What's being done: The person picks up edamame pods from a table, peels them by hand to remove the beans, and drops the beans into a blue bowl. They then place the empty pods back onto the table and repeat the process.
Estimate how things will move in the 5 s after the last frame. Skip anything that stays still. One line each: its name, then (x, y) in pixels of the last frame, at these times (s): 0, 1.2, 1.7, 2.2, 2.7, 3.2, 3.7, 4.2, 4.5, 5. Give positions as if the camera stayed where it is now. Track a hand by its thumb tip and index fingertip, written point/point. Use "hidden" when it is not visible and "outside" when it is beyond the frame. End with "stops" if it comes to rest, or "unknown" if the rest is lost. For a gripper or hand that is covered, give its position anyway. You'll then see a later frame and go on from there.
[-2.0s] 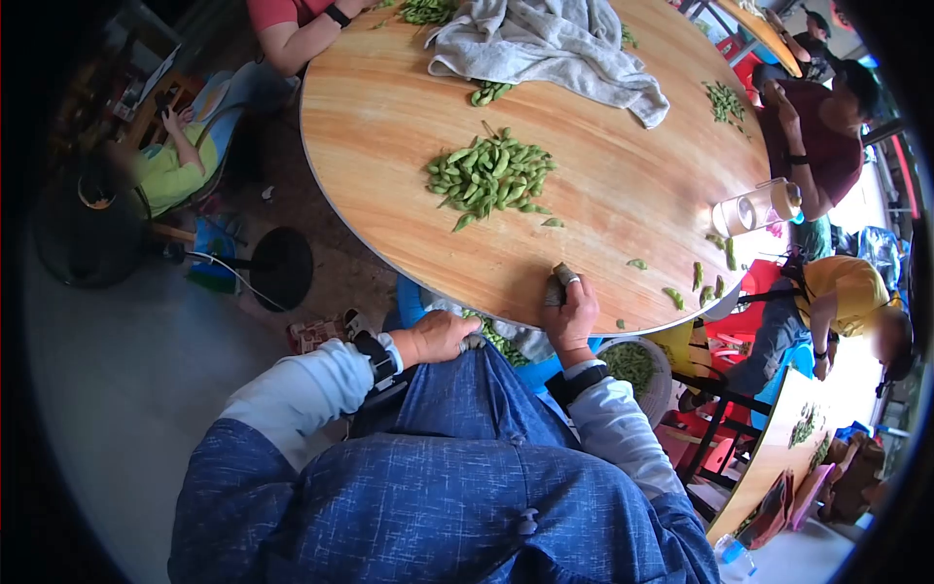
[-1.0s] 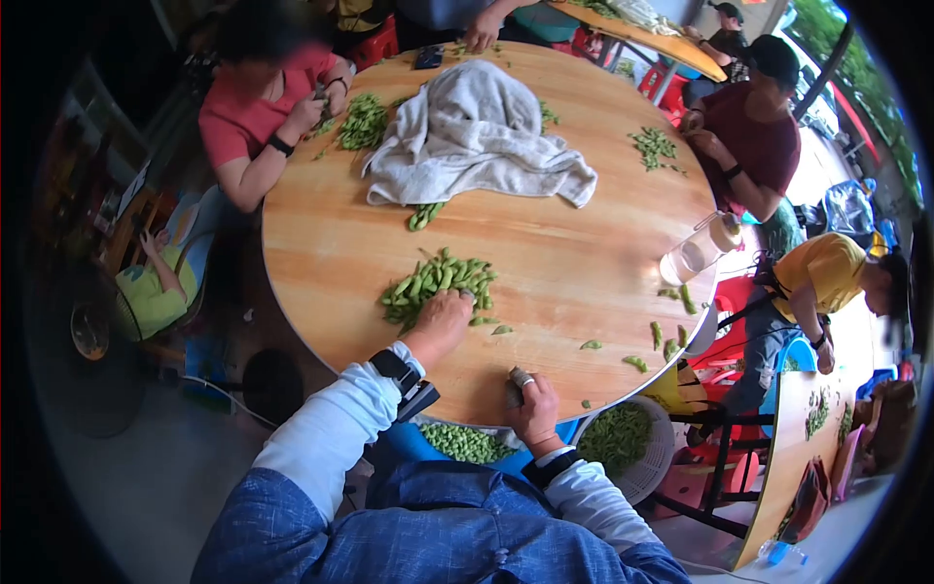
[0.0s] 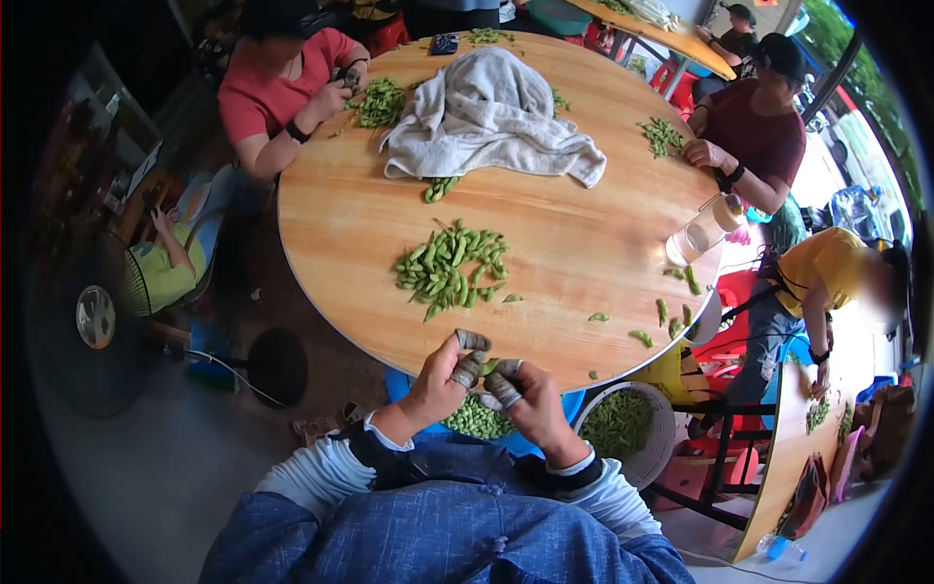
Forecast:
green edamame pod: (489, 366) (478, 392) (483, 386) (487, 381) (481, 397) hidden hidden hidden hidden hidden
green edamame pod: hidden hidden hidden hidden hidden hidden (468, 293) (468, 321) (489, 329) (504, 353)
left hand: (476, 359)/(484, 345) (469, 394)/(470, 363) (467, 402)/(460, 390) (475, 391)/(479, 393) (472, 388)/(480, 400) (465, 406)/(469, 391) (462, 301)/(458, 297) (453, 325)/(454, 317) (476, 342)/(475, 332) (487, 374)/(492, 369)
right hand: (490, 382)/(489, 376) (491, 397)/(482, 398) (493, 391)/(485, 391) (496, 391)/(487, 385) (492, 398)/(485, 398) (561, 412)/(562, 403) (588, 415)/(589, 402) (513, 374)/(511, 362) (508, 354)/(500, 345) (516, 370)/(508, 369)

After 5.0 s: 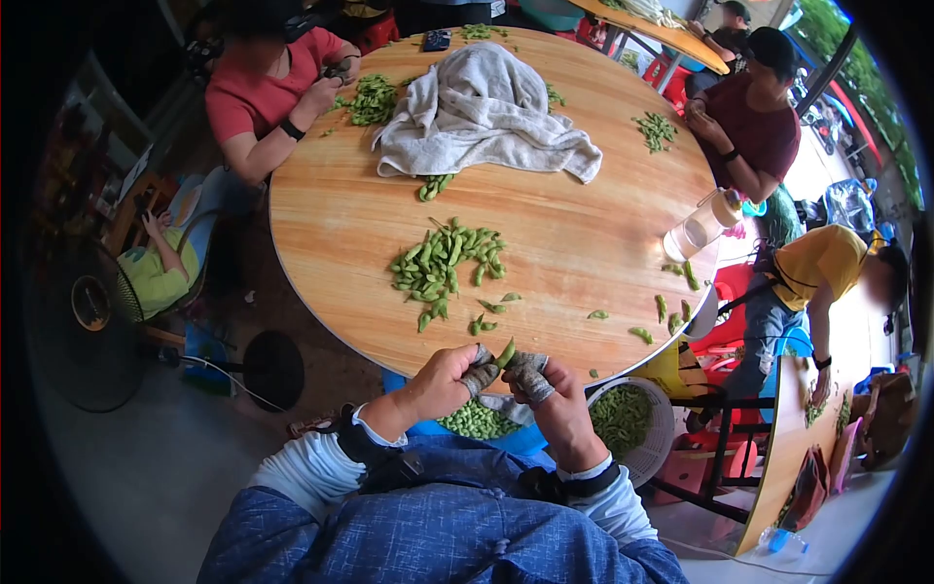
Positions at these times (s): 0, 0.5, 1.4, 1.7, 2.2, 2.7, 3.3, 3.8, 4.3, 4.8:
green edamame pod: (505, 355) (509, 365) (507, 369) (508, 366) (500, 378) (489, 368) (486, 389) hidden hidden hidden
green edamame pod: (487, 326) (487, 326) (487, 326) (487, 326) (487, 326) (487, 326) (487, 326) (484, 327) (508, 371) (520, 383)
left hand: (488, 377)/(493, 372) (492, 385)/(492, 381) (493, 394)/(490, 381) (494, 388)/(490, 383) (493, 382)/(493, 379) (486, 379)/(497, 373) (483, 389)/(487, 393) (482, 336)/(467, 321) (493, 377)/(496, 381) (510, 388)/(500, 398)
right hand: (518, 372)/(509, 371) (519, 376)/(508, 378) (513, 382)/(505, 373) (515, 381)/(507, 372) (517, 384)/(509, 377) (501, 379)/(501, 374) (499, 397)/(495, 396) (604, 411)/(605, 407) (519, 381)/(511, 374) (529, 396)/(517, 395)

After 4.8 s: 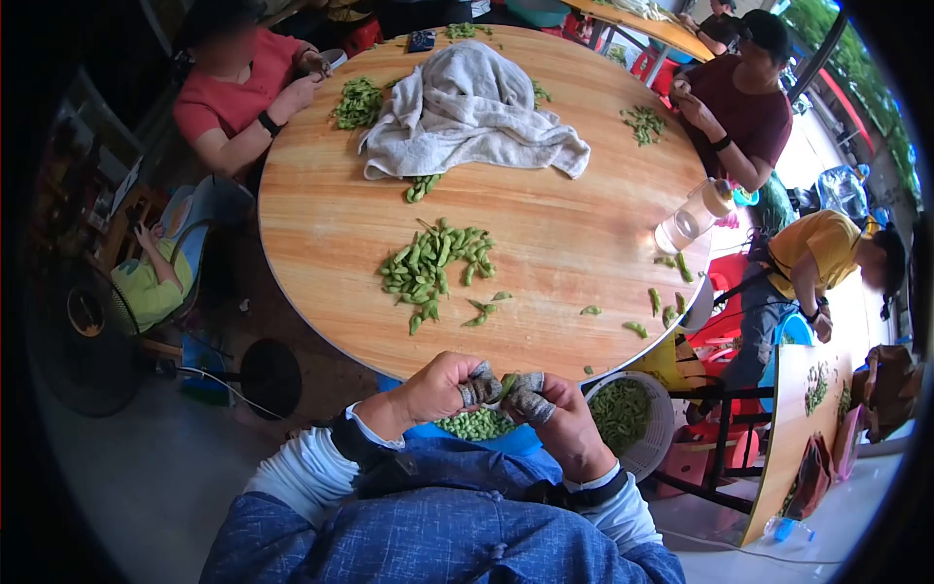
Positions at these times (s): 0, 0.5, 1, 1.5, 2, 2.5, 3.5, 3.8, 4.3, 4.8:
green edamame pod: (508, 384) (506, 380) (501, 386) (494, 402) hidden hidden hidden hidden hidden hidden
green edamame pod: (474, 321) (474, 321) (474, 321) (474, 321) (490, 318) (506, 369) hidden hidden hidden hidden
left hand: (501, 388)/(492, 399) (498, 395)/(489, 400) (491, 395)/(492, 393) (480, 403)/(488, 407) (485, 322)/(476, 313) (490, 371)/(494, 368) (495, 424)/(496, 419) (508, 417)/(510, 417) (507, 417)/(515, 412) (510, 426)/(514, 420)
right hand: (520, 396)/(508, 395) (507, 395)/(505, 391) (507, 394)/(505, 391) (514, 408)/(512, 400) (580, 406)/(577, 397) (517, 361)/(511, 352) (596, 425)/(592, 423) (596, 451)/(594, 447) (595, 433)/(593, 431) (549, 423)/(543, 405)

